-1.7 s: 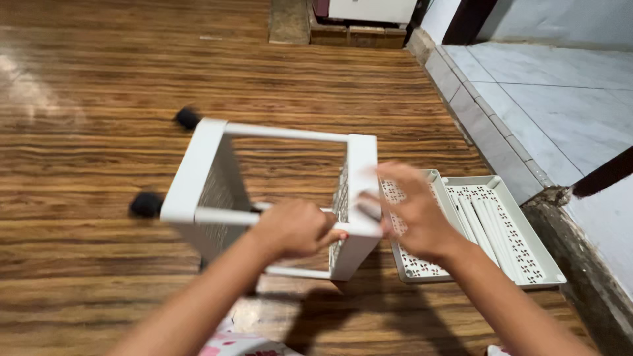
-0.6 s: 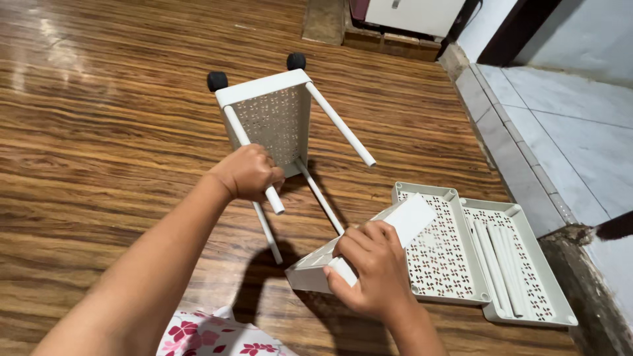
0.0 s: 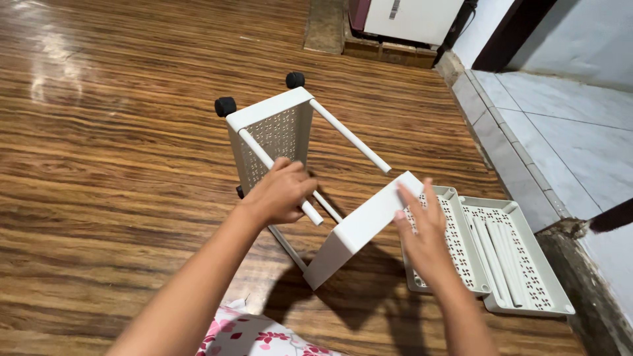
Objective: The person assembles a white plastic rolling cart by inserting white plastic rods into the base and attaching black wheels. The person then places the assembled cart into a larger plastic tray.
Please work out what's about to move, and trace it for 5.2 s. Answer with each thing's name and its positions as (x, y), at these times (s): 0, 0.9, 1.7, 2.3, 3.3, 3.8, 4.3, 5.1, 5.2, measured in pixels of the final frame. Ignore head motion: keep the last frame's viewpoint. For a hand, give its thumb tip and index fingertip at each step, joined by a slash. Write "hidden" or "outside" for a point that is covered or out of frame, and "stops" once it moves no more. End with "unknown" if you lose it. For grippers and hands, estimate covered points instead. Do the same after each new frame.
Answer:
white perforated tray: (364, 227) (378, 215) (473, 242) (468, 278) (401, 220) (389, 235) (370, 235) stops
white perforated tray: (447, 240) (447, 240) (447, 240) (447, 240) (447, 240) (447, 240) (447, 240) (463, 226) (457, 228)
white perforated tray with rods: (512, 255) (512, 255) (512, 255) (512, 255) (512, 255) (512, 255) (512, 255) (554, 240) (549, 241)
white plastic rod: (328, 208) (315, 199) (349, 204) (328, 207) (329, 221) (341, 223) (431, 257) (501, 255) (501, 255)
white plastic rod: (281, 178) (258, 175) (266, 175) stops
white plastic rod: (287, 247) (268, 232) (273, 236) stops
left hand: (302, 204)/(310, 193) (292, 268)/(296, 260) (369, 241)/(367, 239) (365, 245)/(366, 248) (353, 249)/(352, 252) (345, 248)/(343, 242) (417, 259)/(407, 227) (466, 313)/(462, 276) (465, 312)/(462, 275)
right hand: (400, 213)/(401, 189) (334, 234)/(331, 246) (505, 259)/(487, 243) (549, 299)/(514, 285) (380, 230)/(390, 217) (356, 227)/(358, 226) (487, 260)/(483, 250) (553, 295)/(601, 300) (554, 296)/(586, 308)

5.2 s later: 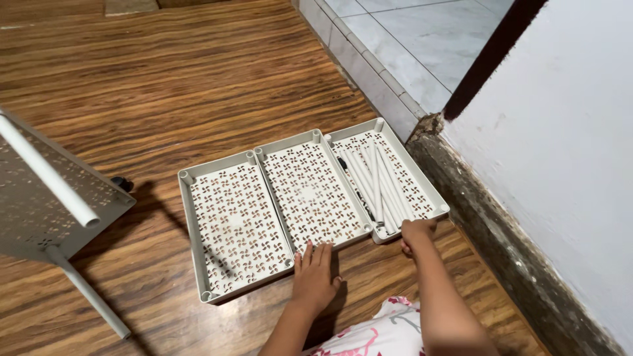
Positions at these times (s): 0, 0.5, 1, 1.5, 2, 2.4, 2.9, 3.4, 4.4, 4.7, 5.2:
white cart base with black wheels: (47, 203) (47, 203) (19, 196) (11, 231) outside outside (1, 310) outside outside (8, 307) (14, 299)
white perforated tray: (312, 195) (315, 209) stops
white perforated tray with rods: (386, 180) (391, 179) (363, 200) stops
white plastic rod: (42, 168) (42, 168) outside (90, 243) (110, 289) (83, 335) (107, 326) (70, 353) (101, 316) (79, 336) (85, 342)
white plastic rod: (64, 174) (64, 174) (69, 184) (47, 170) outside outside outside outside outside (3, 241) (22, 240)
white plastic rod: (91, 295) (91, 295) (96, 340) (101, 342) outside outside outside outside outside outside outside
left hand: (338, 280)/(327, 244) (197, 272)/(201, 253) outside/(11, 301) outside outside outside outside outside outside outside outside
right hand: (412, 221)/(438, 220) (394, 204)/(419, 185) outside/(2, 268) outside outside outside outside outside outside outside outside

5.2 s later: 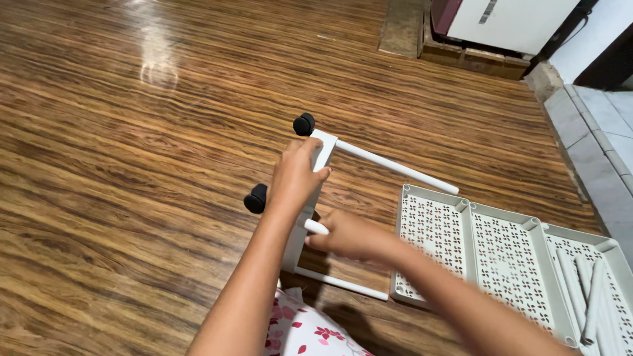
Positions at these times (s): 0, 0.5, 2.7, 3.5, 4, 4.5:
white cart base with black wheels: (309, 198) (305, 191) (326, 193) (331, 198) (305, 195) (295, 197)
white plastic rod: (397, 167) (389, 162) (391, 148) (416, 168) (394, 205) (355, 228)
white plastic rod: (342, 284) (322, 278) (377, 277) (363, 288) (347, 237) hidden
left hand: (329, 170)/(318, 141) (323, 168)/(313, 141) (331, 158)/(324, 134) (341, 169)/(335, 137) (308, 202)/(284, 171) (280, 216)/(262, 199)
right hand: (310, 244)/(321, 249) (319, 242)/(325, 217) (554, 274)/(587, 249) (352, 162)/(364, 142) (327, 175)/(337, 167) (327, 191)/(313, 189)

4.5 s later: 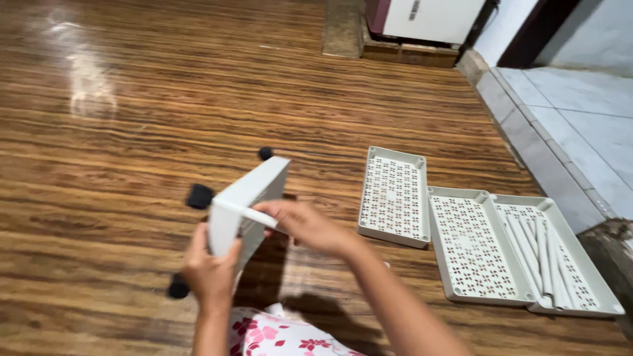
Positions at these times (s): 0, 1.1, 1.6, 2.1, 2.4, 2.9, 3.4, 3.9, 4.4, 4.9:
white cart base with black wheels: (247, 218) (308, 197) (365, 208) (367, 213) (361, 207) (346, 206) (349, 206) (352, 210) stops
white perforated tray: (395, 196) (483, 227) (436, 243) stops
white perforated tray with rods: (549, 255) (549, 255) (549, 255) (549, 255) (549, 255) (544, 253) (572, 241) (509, 233) (484, 229) (486, 228)
white plastic rod: (312, 237) (371, 204) (446, 245) (440, 255) (445, 279) (409, 263) (411, 265) (417, 268) (421, 275) (424, 277)
white plastic rod: hidden (350, 172) (400, 176) (411, 182) (410, 194) (394, 191) (401, 188) (401, 193) stops
left hand: (235, 240)/(213, 226) (338, 238)/(305, 236) (396, 272)/(361, 244) (314, 249)/(317, 239) (377, 227)/(370, 203) (353, 221)/(356, 199) (355, 223)/(359, 199) (364, 228)/(365, 202) (365, 234)/(366, 207) (370, 231)/(370, 206)
right hand: (278, 207)/(265, 207) (519, 292)/(504, 282) (537, 291)/(513, 263) (406, 262)/(411, 256) (398, 281)/(407, 274) (573, 300)/(565, 308) (600, 294)/(626, 306) (539, 295)/(532, 285) (513, 276)/(530, 278) (363, 285)/(376, 272)

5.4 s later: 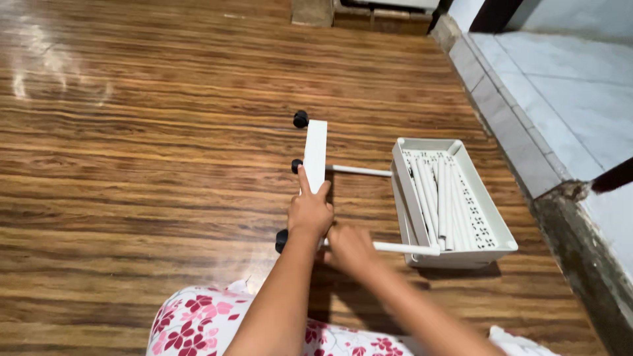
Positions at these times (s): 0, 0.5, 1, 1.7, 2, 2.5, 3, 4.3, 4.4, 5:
white plastic rod: (360, 171) (361, 172) (361, 172) (355, 175) (353, 180) (347, 176) (351, 175) (364, 171) stops
right hand: (321, 258)/(328, 240) (330, 256)/(330, 249) (330, 250)/(331, 239) (323, 251)/(324, 241) (321, 251)/(321, 236) (316, 251)/(318, 235) (321, 249)/(321, 236) (333, 257)/(354, 256) (334, 257)/(353, 258) (327, 250)/(336, 247)

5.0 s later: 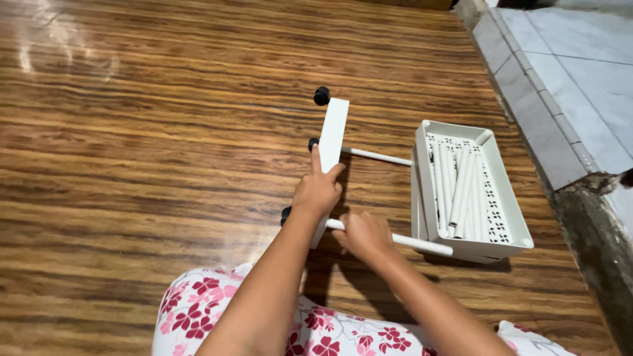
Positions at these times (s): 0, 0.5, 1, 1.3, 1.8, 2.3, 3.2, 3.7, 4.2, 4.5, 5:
white cart base with black wheels: (328, 163) (329, 166) (328, 168) (327, 170) (314, 171) (352, 186) (333, 171) (340, 168) (349, 170) (335, 172) (335, 170)
white plastic rod: (391, 237) (406, 209) (456, 191) (445, 194) hidden hidden hidden hidden hidden hidden hidden
white plastic rod: (379, 156) (380, 158) (383, 160) (383, 159) (404, 103) (406, 147) (409, 224) (414, 235) (409, 246) (402, 235) (399, 240)
left hand: (335, 187)/(342, 165) (334, 187)/(342, 166) (335, 188)/(342, 168) (333, 192)/(340, 168) (311, 224)/(321, 200) (312, 251)/(319, 246) (325, 194)/(328, 175) (356, 171)/(324, 145) (363, 193)/(346, 142) (343, 185)/(325, 137) (344, 184)/(329, 137)
right hand: (336, 236)/(345, 234) (391, 191)/(399, 203) (457, 212)/(456, 194) (444, 238)/(452, 194) (423, 189)/(459, 145) (410, 151)/(416, 146) (357, 222)/(355, 215) (355, 234)/(358, 224) (350, 245)/(357, 243) (350, 240)/(355, 224) (337, 238)/(355, 239)

